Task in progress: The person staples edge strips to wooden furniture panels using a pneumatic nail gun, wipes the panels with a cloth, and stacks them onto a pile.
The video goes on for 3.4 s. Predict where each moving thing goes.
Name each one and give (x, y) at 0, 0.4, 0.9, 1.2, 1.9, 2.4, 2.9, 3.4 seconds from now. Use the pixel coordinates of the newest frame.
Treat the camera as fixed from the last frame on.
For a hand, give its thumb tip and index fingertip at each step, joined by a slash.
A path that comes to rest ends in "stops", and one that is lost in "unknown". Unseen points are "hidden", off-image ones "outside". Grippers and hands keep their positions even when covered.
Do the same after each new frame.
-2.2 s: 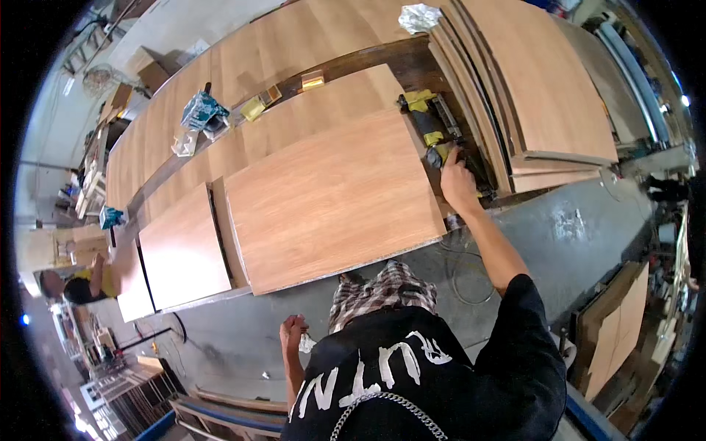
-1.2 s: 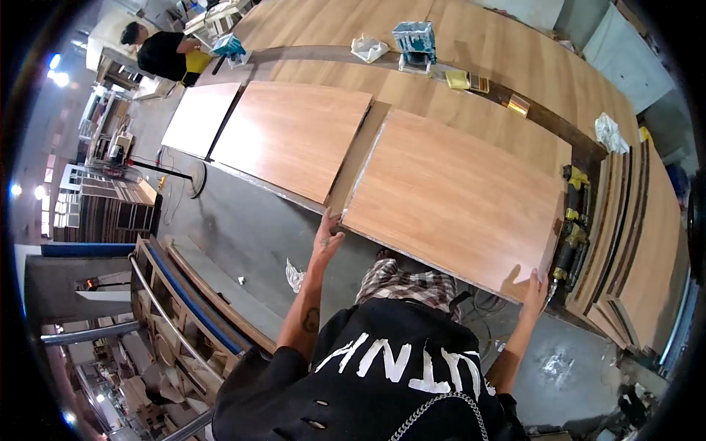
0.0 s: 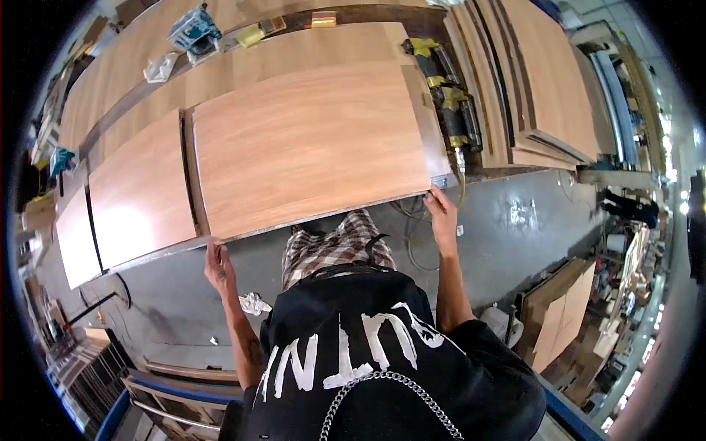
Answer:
light wood-grain panel: (309, 147) (304, 146) (306, 145) (300, 145) (296, 144) (299, 148) (307, 143) (328, 135)
left hand: (222, 248)/(215, 240) (218, 251)/(211, 241) (222, 249)/(216, 240) (222, 247)/(217, 243) (221, 244)/(219, 241) (220, 244)/(220, 242) (215, 243)/(215, 242) (277, 211)/(266, 190)
right hand: (429, 199)/(431, 187) (425, 200)/(427, 188) (425, 197)/(430, 189) (427, 197)/(431, 189) (430, 194)/(433, 186) (424, 193)/(430, 187) (422, 196)/(426, 192) (411, 199)/(418, 194)

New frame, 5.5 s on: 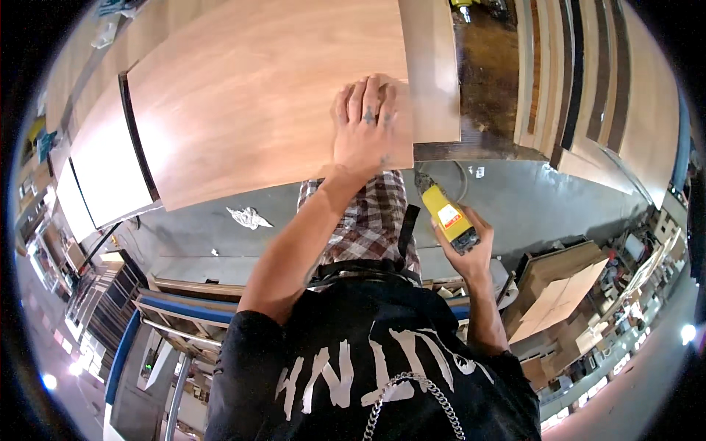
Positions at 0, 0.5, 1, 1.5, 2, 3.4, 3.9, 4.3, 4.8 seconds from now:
yellow and black pneumatic nail gun with hose: (447, 215) (442, 210) (442, 210) (439, 211) (484, 203) outside outside outside (476, 140)
left hand: (391, 117)/(388, 87) (390, 116)/(387, 86) (391, 117)/(388, 87) (391, 119)/(389, 89) (379, 105)/(377, 76) (397, 2)/outside (397, 4)/outside (400, 8)/outside (232, 52)/(227, 42)
right hand: (438, 223)/(450, 208) (436, 219)/(447, 207) (434, 219)/(446, 206) (437, 222)/(448, 205) (466, 211)/(478, 195) outside outside outside (454, 136)/(470, 128)

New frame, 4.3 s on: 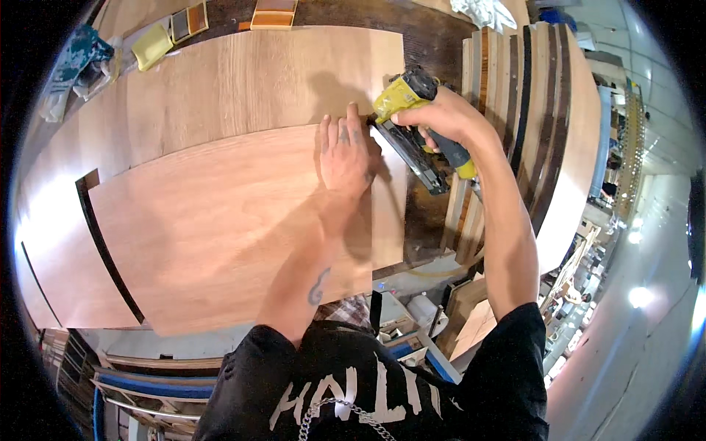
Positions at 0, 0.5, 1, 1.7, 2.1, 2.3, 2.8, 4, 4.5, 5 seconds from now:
yellow and black pneumatic nail gun with hose: (419, 123) (425, 278) (354, 341) (266, 374) (215, 363) (213, 357) (213, 353) (175, 361) (100, 208) (112, 192)
left hand: (367, 148)/(350, 102) (222, 197)/(213, 182) (130, 277)/(129, 282) (173, 272)/(165, 270) (184, 290)/(173, 283) (188, 287)/(180, 280) (190, 284)/(184, 277) (156, 230)/(158, 230) (160, 219)/(166, 219) (159, 226)/(165, 219)
right hand: (396, 120)/(403, 119) (412, 282)/(419, 268) (345, 351)/(355, 339) (251, 378)/(262, 372) (201, 366)/(212, 361) (198, 360)/(211, 355) (198, 355)/(210, 350) (156, 360)/(173, 353) (87, 219)/(98, 214) (96, 196)/(106, 195)

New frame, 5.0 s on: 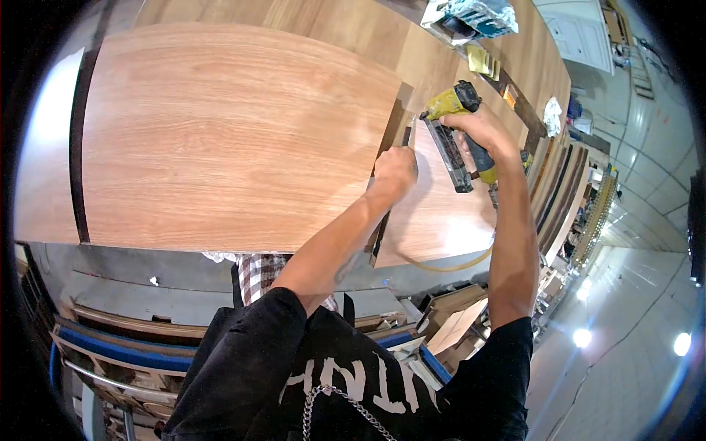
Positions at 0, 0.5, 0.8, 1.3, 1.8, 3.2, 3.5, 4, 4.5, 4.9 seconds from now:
light wood-grain panel: (436, 207) (436, 207) (436, 207) (436, 207) (436, 207) (436, 207) (450, 195) (444, 185) (452, 203) (463, 218)
yellow and black pneumatic nail gun with hose: (456, 129) (458, 129) (458, 126) (458, 126) (458, 129) (509, 216) stops
left hand: (407, 165)/(406, 162) (409, 168)/(404, 164) (409, 165)/(405, 163) (404, 165)/(409, 163) (406, 166)/(414, 164) (318, 247)/(311, 261) (309, 266)/(311, 261) (347, 246)/(349, 241) (355, 262)/(363, 257) (395, 259)/(399, 245)
right hand: (445, 119)/(452, 127) (448, 122)/(453, 126) (446, 119)/(454, 126) (447, 119)/(452, 124) (447, 122)/(450, 123) (504, 223)/(515, 217) (484, 225)/(488, 221) (477, 226)/(477, 223) (485, 225)/(478, 221) (488, 233)/(480, 227)

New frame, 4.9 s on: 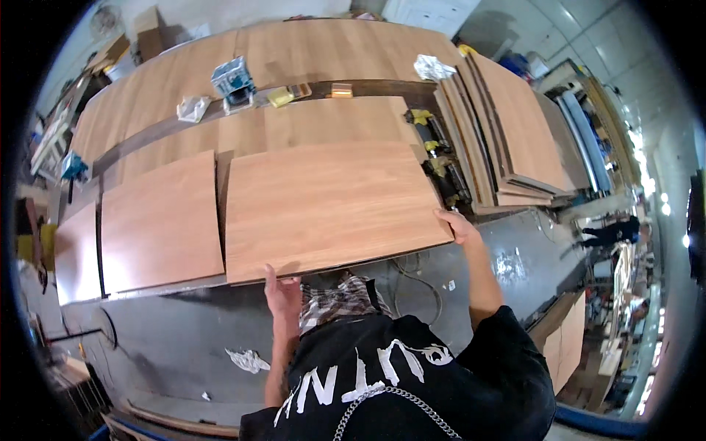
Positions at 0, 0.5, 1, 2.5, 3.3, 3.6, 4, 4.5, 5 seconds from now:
light wood-grain panel: (334, 204) (352, 218) (512, 178) (536, 143) (530, 144) (531, 139) (526, 130) (525, 123) (526, 124)
left hand: (265, 266)/(276, 257) (275, 269)/(277, 270) (398, 181)/(403, 185) (498, 202)/(495, 175) (503, 203)/(503, 188) (511, 204)/(510, 189) (513, 197)/(512, 183) (513, 183)/(511, 175) (513, 181)/(509, 172)
right hand: (436, 211)/(429, 213) (452, 242)/(446, 239) (560, 319)/(548, 298) (550, 224)/(543, 220) (565, 215)/(564, 213) (568, 219)/(568, 217) (568, 211)/(569, 209) (566, 203)/(567, 201) (565, 202)/(566, 199)

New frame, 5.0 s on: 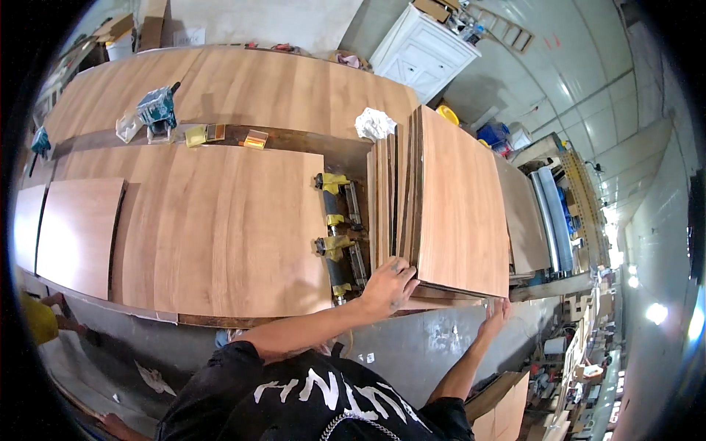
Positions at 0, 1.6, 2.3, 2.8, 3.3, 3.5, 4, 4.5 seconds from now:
light wood-grain panel: (463, 206) (393, 165) stops
left hand: (415, 283)/(413, 270) (269, 277)/(281, 272) (162, 261)/(169, 266) (149, 230)/(161, 240) (81, 177)/(86, 178) (67, 182)/(69, 188) (50, 217)/(46, 198) (46, 225)/(39, 213)
right hand: (501, 301)/(505, 297) (295, 271)/(251, 190) (222, 240)/(227, 246) (253, 228)/(251, 247) (131, 208)/(130, 212) (95, 199)/(90, 206) (58, 208)/(62, 219) (45, 224)/(51, 240)

